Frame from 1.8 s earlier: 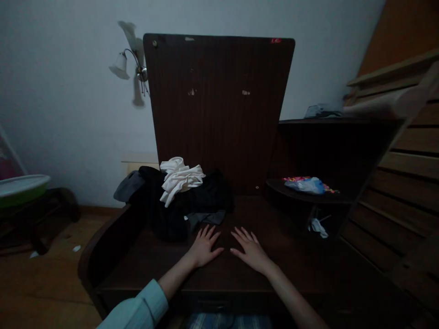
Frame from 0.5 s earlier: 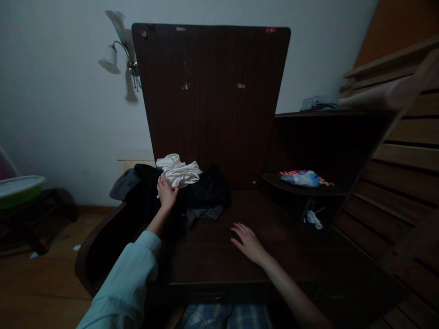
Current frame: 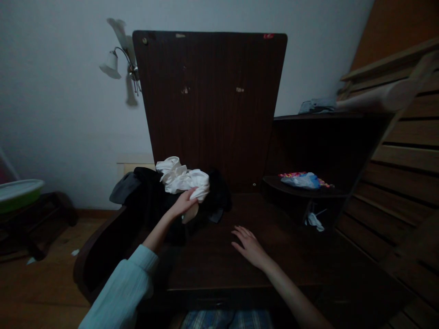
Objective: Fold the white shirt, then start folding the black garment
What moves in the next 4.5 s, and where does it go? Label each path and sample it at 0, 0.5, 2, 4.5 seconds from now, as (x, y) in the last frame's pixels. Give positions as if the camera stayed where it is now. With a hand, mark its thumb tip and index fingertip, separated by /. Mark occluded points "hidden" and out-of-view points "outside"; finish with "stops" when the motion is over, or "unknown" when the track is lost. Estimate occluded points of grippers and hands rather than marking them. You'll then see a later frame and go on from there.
white T-shirt: (184, 180) (207, 201) (212, 215) (218, 232)
left hand: (197, 197)/(199, 188) (185, 211)/(185, 215) (172, 213)/(175, 214) unknown
right hand: (233, 242)/(231, 233) (229, 237)/(235, 219) (248, 206)/(261, 201) (244, 208)/(254, 199)

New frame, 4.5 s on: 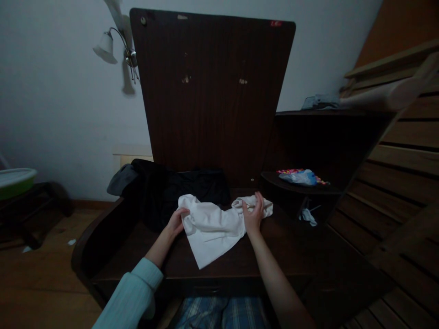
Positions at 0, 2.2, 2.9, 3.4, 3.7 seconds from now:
white T-shirt: (215, 225) (225, 240) (218, 225) (227, 225) (232, 221)
right hand: (242, 203)/(252, 194) (241, 215)/(242, 217) (231, 191)/(231, 184) (227, 260)/(221, 237) (237, 227)/(235, 232)

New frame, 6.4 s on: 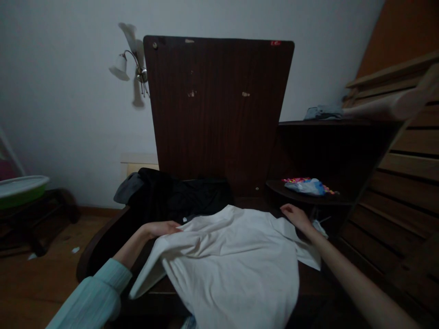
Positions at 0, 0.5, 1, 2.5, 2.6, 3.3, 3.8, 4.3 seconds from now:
white T-shirt: (235, 259) (232, 266) (231, 271) (228, 271) (228, 272) (230, 264) (230, 268) (228, 265)
left hand: (184, 233)/(182, 239) (185, 231)/(181, 237) (184, 215)/(187, 213) (183, 229)/(178, 230) (181, 234)/(174, 237) unknown
right hand: (283, 208)/(280, 209) (255, 223)/(254, 217) (273, 224)/(270, 223) (241, 221)/(243, 214) (241, 222)/(243, 214) (249, 221)/(248, 214) (251, 220)/(251, 218) (253, 214)/(251, 213)

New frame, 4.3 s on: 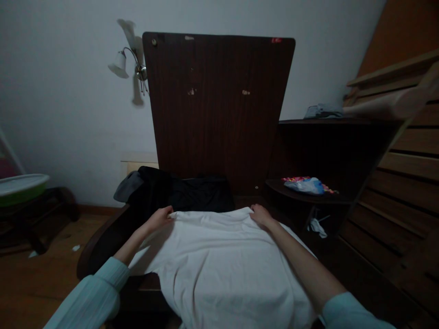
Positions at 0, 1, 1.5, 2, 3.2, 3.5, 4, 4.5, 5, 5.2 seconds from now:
white T-shirt: (226, 263) (231, 266) (228, 259) (231, 262) (236, 264) (236, 266) stops
left hand: (171, 220)/(171, 218) (160, 248)/(163, 239) (157, 243)/(159, 235) (164, 223)/(167, 218) (172, 256)/(169, 235) (172, 253)/(171, 235) (180, 261)/(184, 239) (167, 264)/(168, 265) (169, 263)/(173, 263) (174, 259)/(178, 262)
right hand: (252, 213)/(250, 212) (220, 217)/(218, 205) (220, 194)/(219, 188) (208, 218)/(206, 215) (208, 231)/(209, 224) (209, 225)/(209, 224) (215, 225)/(218, 217) (216, 221)/(220, 223) (222, 223)/(222, 221) (221, 222)/(221, 219)

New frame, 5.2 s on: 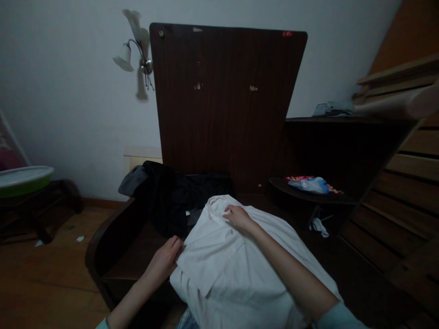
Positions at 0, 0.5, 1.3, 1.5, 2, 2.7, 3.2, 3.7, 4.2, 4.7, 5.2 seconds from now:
left hand: (179, 252)/(182, 254) (174, 255)/(181, 255) (193, 208)/(192, 211) (196, 208)/(193, 212) (194, 208)/(192, 211) (194, 207)/(191, 210) (194, 206)/(191, 209) (191, 228)/(188, 221) (175, 259)/(178, 256) (193, 207)/(195, 201) (194, 202)/(194, 201)
right hand: (224, 217)/(224, 215) (205, 202)/(204, 203) (227, 228)/(230, 229) (227, 227)/(230, 229) (231, 220)/(233, 218) (233, 225)/(232, 221) (233, 222)/(231, 222) stops

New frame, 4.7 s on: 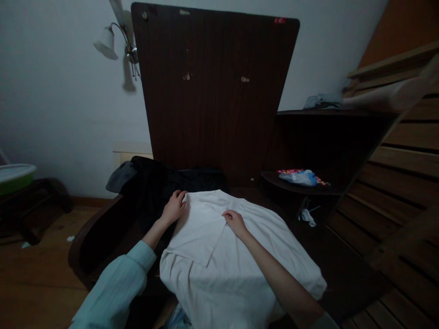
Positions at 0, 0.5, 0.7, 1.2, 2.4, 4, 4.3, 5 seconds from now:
left hand: (185, 203)/(187, 196) (186, 197)/(187, 197) (186, 198)/(186, 193) (183, 200)/(184, 193) (204, 230)/(207, 221) (202, 225)/(204, 216) stops
right hand: (226, 218)/(221, 218) (227, 219)/(222, 218) (227, 219)/(222, 218) (217, 220)/(216, 210) (247, 223)/(251, 214) (271, 213)/(268, 212) (281, 220)/(280, 221) (254, 202)/(251, 203)

